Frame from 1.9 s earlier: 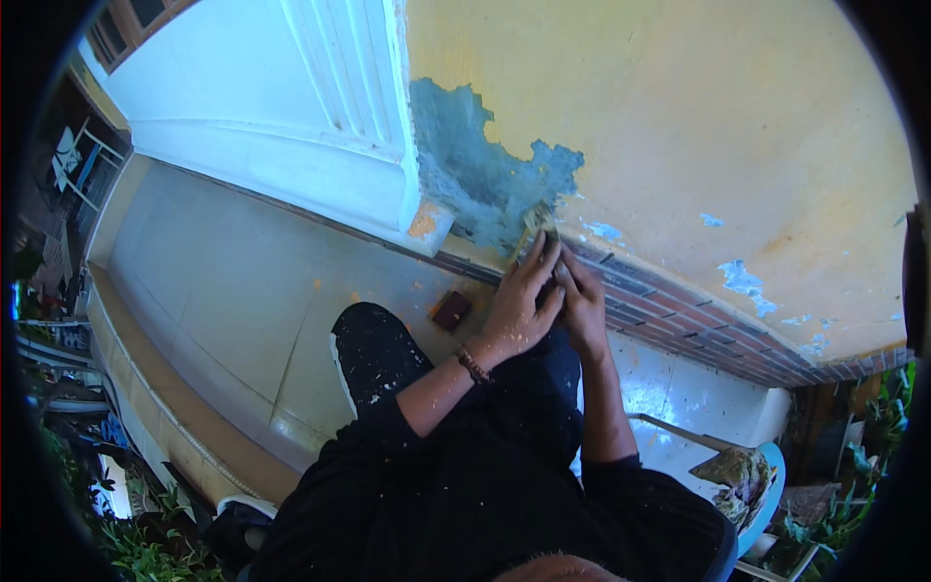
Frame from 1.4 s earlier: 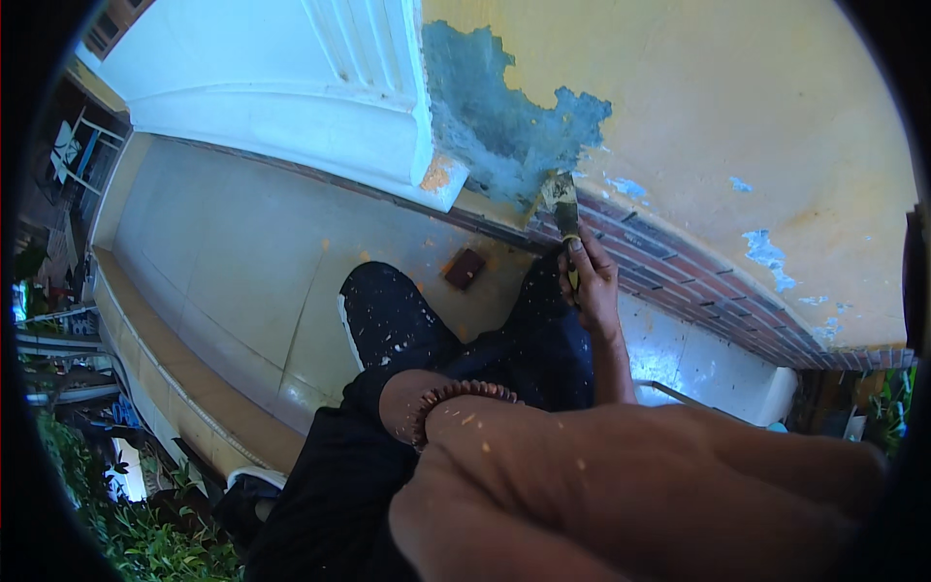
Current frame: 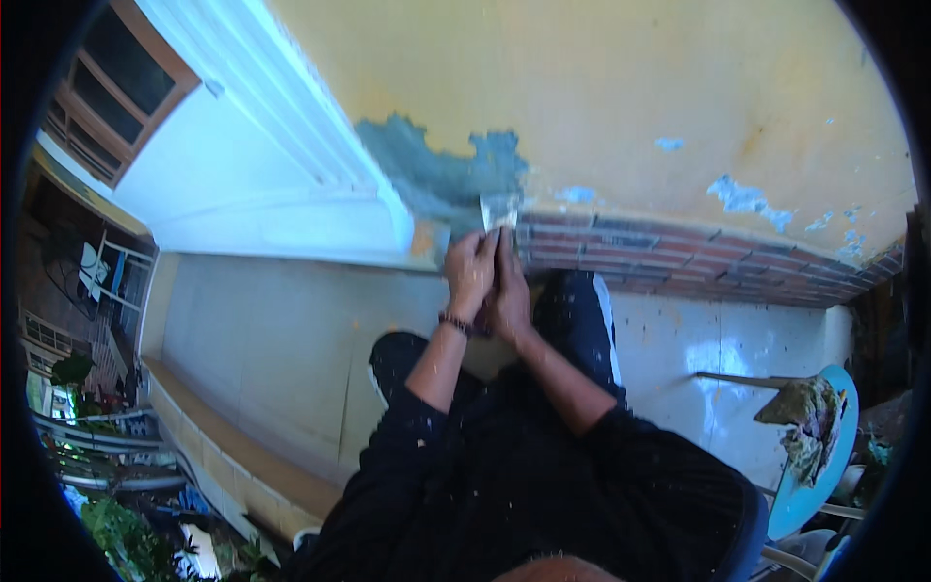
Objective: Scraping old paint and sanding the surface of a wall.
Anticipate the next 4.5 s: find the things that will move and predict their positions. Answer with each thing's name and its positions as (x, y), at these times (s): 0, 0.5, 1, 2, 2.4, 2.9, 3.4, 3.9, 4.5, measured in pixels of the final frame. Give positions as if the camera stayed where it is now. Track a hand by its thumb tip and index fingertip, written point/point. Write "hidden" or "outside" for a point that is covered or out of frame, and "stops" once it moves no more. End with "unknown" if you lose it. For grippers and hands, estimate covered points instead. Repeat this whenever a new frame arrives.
metal paint scraper with black and yellow handle: (499, 227) (502, 223) (496, 210) (500, 222) (499, 237) (493, 196) (508, 199) (489, 234) (498, 217)
left hand: (491, 236)/(489, 238) (492, 225)/(495, 229) (493, 220)/(495, 228) (499, 222)/(500, 234) (489, 228)/(498, 237) (494, 212)/(463, 189) (521, 211)/(477, 184) (487, 239)/(494, 232) (499, 218)/(487, 224)
right hand: (491, 269)/(512, 222) (491, 260)/(510, 220) (493, 259)/(507, 218) (501, 264)/(513, 223) (512, 282)/(524, 242) (516, 228)/(517, 191) (527, 236)/(528, 199) (525, 337)/(518, 280) (511, 372)/(500, 358)

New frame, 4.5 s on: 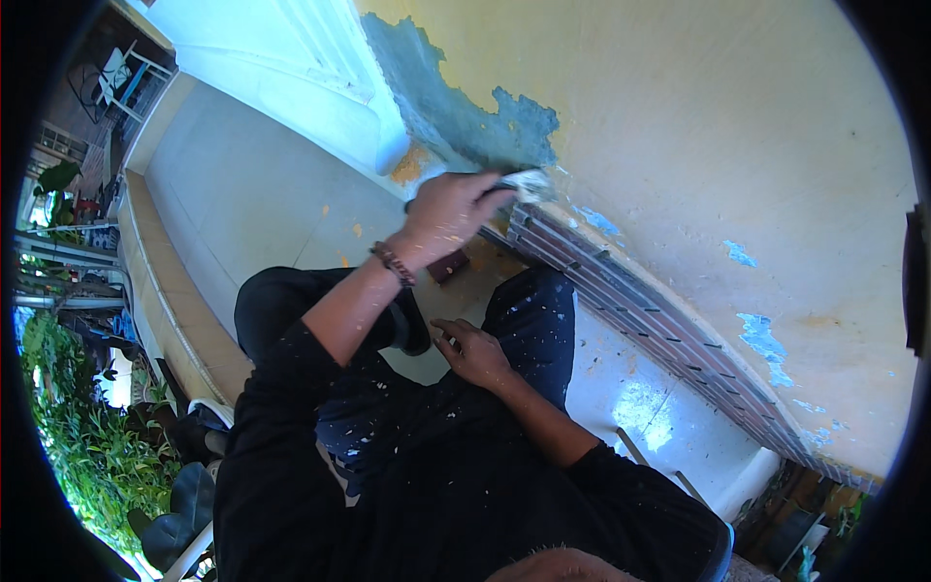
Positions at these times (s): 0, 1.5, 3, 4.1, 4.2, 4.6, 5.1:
metal paint scraper with black and yellow handle: (502, 186) (536, 208) (504, 172) (497, 171) (502, 157) (499, 164) (489, 152)
left hand: (501, 190)/(487, 187) (537, 206)/(516, 202) (515, 181)/(493, 142) (510, 166)/(489, 134) (514, 165)/(495, 133) (509, 164)/(492, 132) (506, 160)/(485, 128)
right hand: (439, 342)/(437, 321) (444, 325)/(442, 318) (504, 220)/(514, 177) (499, 210)/(508, 171) (502, 209)/(508, 167) (503, 212)/(508, 170) (496, 205)/(505, 162)

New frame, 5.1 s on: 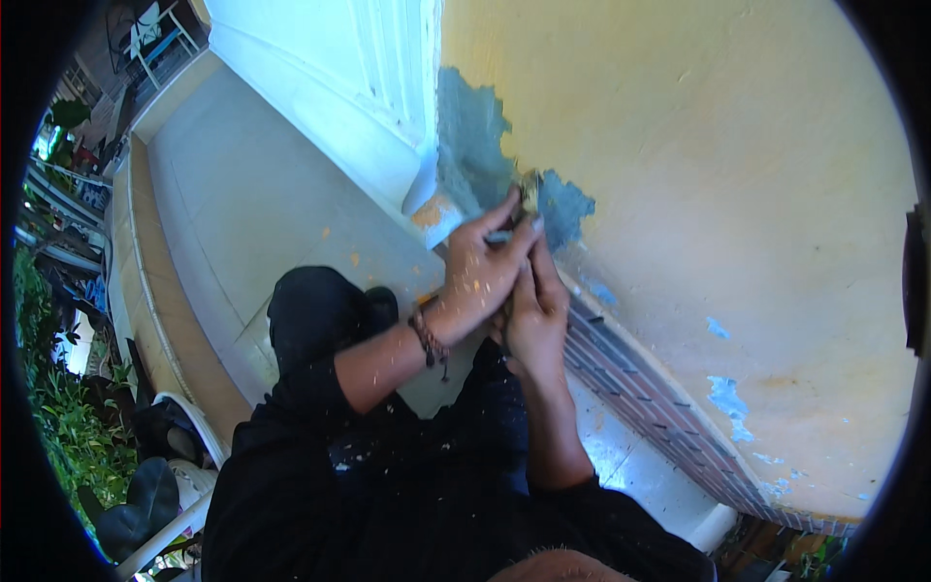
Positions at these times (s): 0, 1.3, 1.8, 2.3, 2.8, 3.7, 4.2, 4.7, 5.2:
metal paint scraper with black and yellow handle: (524, 215) (525, 210) (515, 184) (500, 169) (552, 250) (543, 227) stops
left hand: (541, 226)/(522, 192) (535, 216)/(515, 185) (519, 184)/(502, 158) (517, 178)/(497, 150) (562, 259)/(546, 211) (557, 230)/(533, 189) (554, 221)/(529, 190) (555, 220)/(531, 182) (549, 224)/(527, 192)
right hand: (523, 264)/(534, 226) (514, 259)/(524, 221) (504, 229)/(511, 189) (509, 225)/(508, 190) (551, 290)/(557, 250) (546, 271)/(546, 236) (546, 262)/(545, 226) (541, 261)/(542, 225) (537, 260)/(537, 223)

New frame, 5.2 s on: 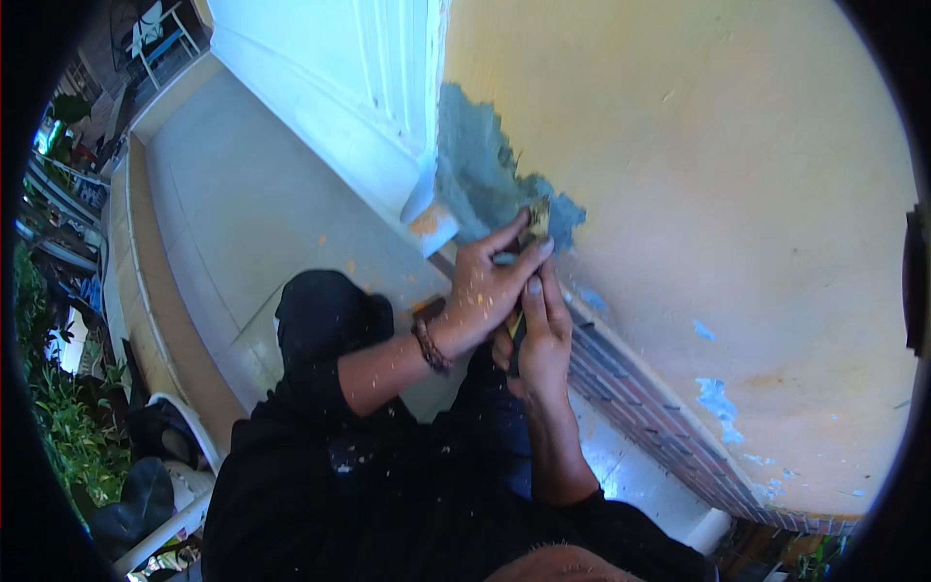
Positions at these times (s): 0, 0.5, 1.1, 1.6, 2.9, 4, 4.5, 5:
metal paint scraper with black and yellow handle: (532, 239) (519, 215) (524, 223) (520, 211) (510, 201) (511, 127) (506, 128) (517, 194)
left hand: (541, 236)/(520, 206) (526, 215)/(506, 187) (538, 224)/(515, 190) (532, 203)/(505, 171) (524, 193)/(503, 150) (523, 147)/(493, 123) (525, 144)/(495, 116) (537, 185)/(511, 135)
right hand: (530, 270)/(530, 235) (514, 253)/(515, 219) (523, 250)/(526, 214) (517, 241)/(519, 207) (506, 227)/(510, 191) (511, 190)/(514, 155) (512, 187)/(513, 154) (520, 219)/(521, 186)

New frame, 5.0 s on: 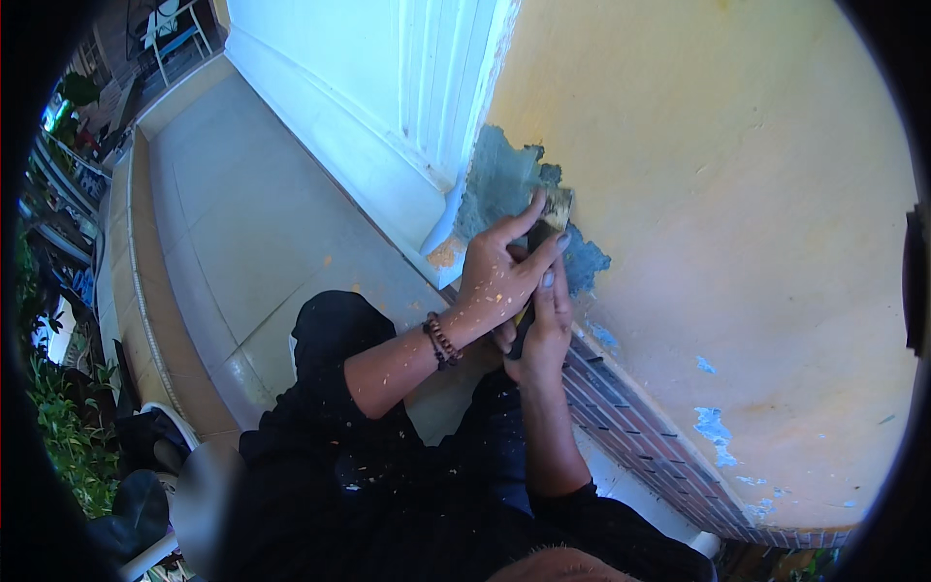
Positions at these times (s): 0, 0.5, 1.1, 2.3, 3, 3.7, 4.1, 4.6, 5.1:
metal paint scraper with black and yellow handle: (547, 233) (522, 155) (519, 172) (518, 199) (508, 153) (558, 272) (552, 253) (565, 300) (592, 249)
left hand: (567, 226)/(544, 176) (551, 183)/(519, 149) (538, 189)/(506, 166) (538, 182)/(509, 165) (525, 150)/(509, 158) (578, 277)/(550, 237) (568, 262)/(533, 222) (579, 308)/(558, 256) (591, 270)/(574, 211)
right hand: (550, 256)/(547, 224) (544, 206)/(540, 174) (528, 221)/(520, 196) (523, 221)/(519, 192) (521, 189)/(513, 164) (561, 305)/(566, 272) (557, 290)/(552, 259) (563, 333)/(560, 301) (566, 299)/(573, 268)

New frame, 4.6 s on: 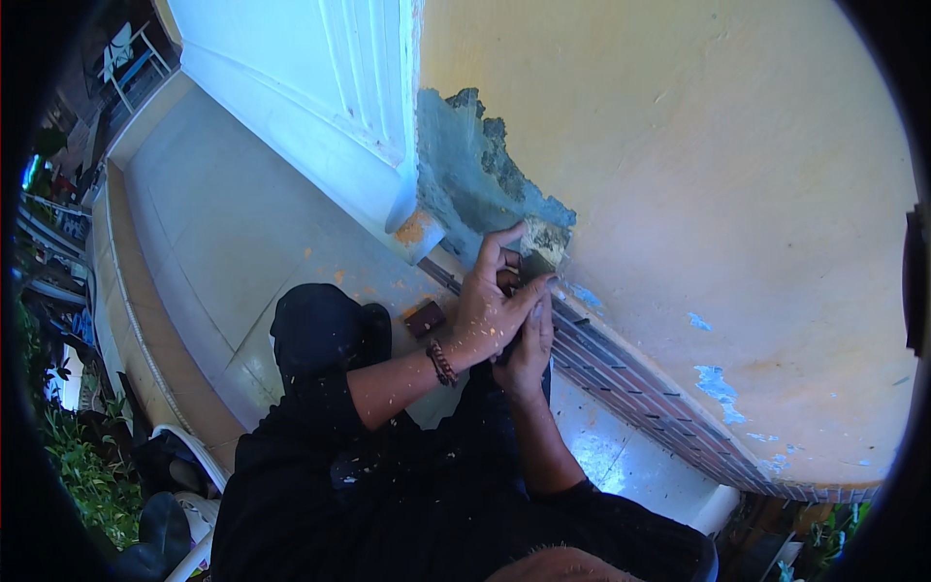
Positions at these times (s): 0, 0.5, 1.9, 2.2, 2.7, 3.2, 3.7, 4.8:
metal paint scraper with black and yellow handle: (537, 266) (557, 209) (474, 345) (471, 346) (487, 322) (485, 285) (468, 265) (442, 273)
left hand: (551, 274)/(523, 221) (557, 232)/(530, 171) unknown
right hand: (539, 302)/(534, 268) (536, 265)/(542, 231) (483, 382)/(473, 372) (477, 362)/(470, 352) (484, 341)/(496, 320) (482, 296)/(485, 295) (450, 274)/(456, 286) (456, 265)/(448, 264)

